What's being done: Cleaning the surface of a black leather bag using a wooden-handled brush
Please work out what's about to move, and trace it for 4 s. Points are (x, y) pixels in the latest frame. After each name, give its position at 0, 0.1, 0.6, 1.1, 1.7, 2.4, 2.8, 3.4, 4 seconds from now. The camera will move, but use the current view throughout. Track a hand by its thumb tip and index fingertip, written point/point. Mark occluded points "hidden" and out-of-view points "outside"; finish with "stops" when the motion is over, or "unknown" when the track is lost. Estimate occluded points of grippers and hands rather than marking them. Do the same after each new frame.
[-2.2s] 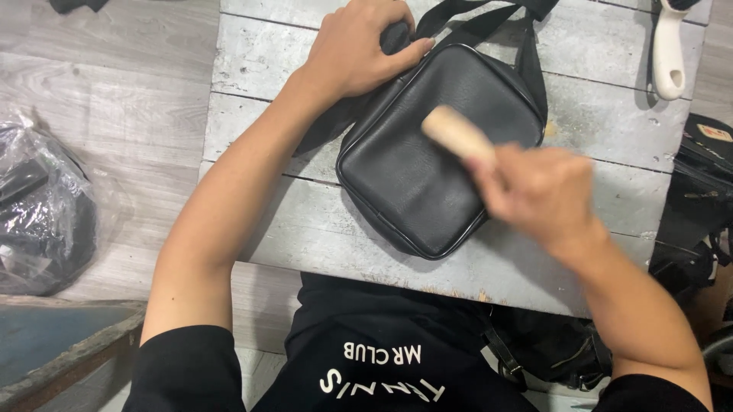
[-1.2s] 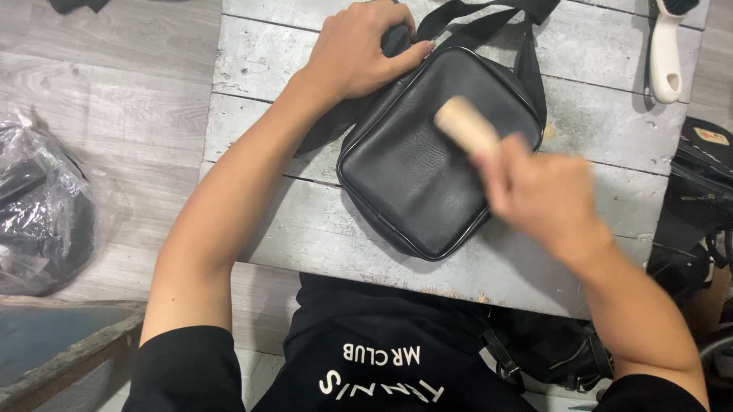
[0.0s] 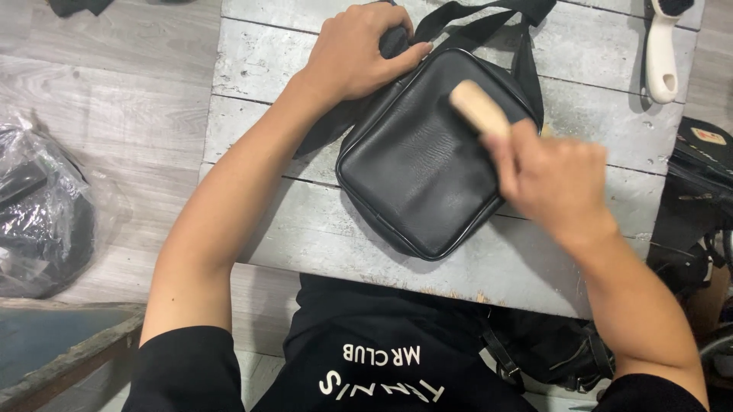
wooden-handled brush: (486, 114) (458, 143) (433, 182) (423, 202) (475, 125) (430, 187) (448, 163) (448, 158) (476, 119)
right hand: (492, 137)/(527, 154) (477, 161)/(503, 172) (463, 188)/(478, 197) (449, 204)/(473, 211) (505, 127)/(523, 149) (441, 205)/(463, 196) (452, 203)/(457, 181) (468, 167)/(482, 153) (473, 164)/(478, 156)

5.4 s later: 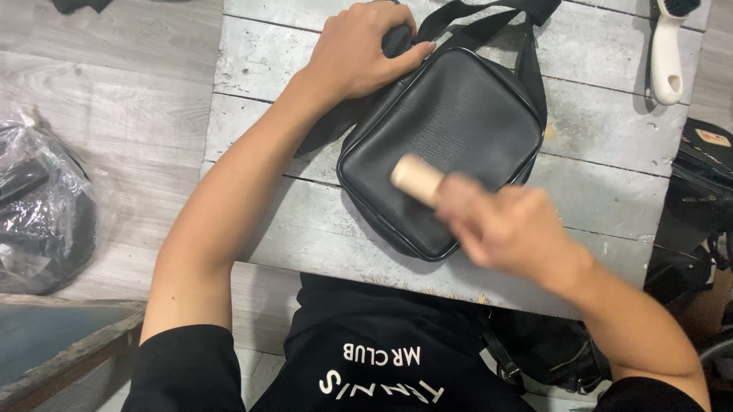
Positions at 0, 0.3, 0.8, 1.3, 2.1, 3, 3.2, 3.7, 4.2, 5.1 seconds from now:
wooden-handled brush: (427, 185) (494, 103) (479, 113) (439, 166) (462, 137) (428, 177) (447, 147) (429, 168) (464, 126) (460, 133)
left hand: (430, 46)/(410, 45) (419, 42)/(408, 41) (428, 47)/(408, 42) (429, 48)/(410, 45) (428, 47)/(409, 44) (428, 48)/(409, 43) (427, 40)/(407, 43) (418, 20)/(391, 44) stops
right hand: (438, 227)/(437, 208) (496, 138)/(502, 101) (477, 160)/(473, 121) (444, 204)/(449, 184) (462, 187)/(471, 152) (441, 210)/(437, 188) (478, 152)/(480, 121) (467, 171)/(458, 145) (488, 139)/(495, 116) (481, 147)/(480, 129)

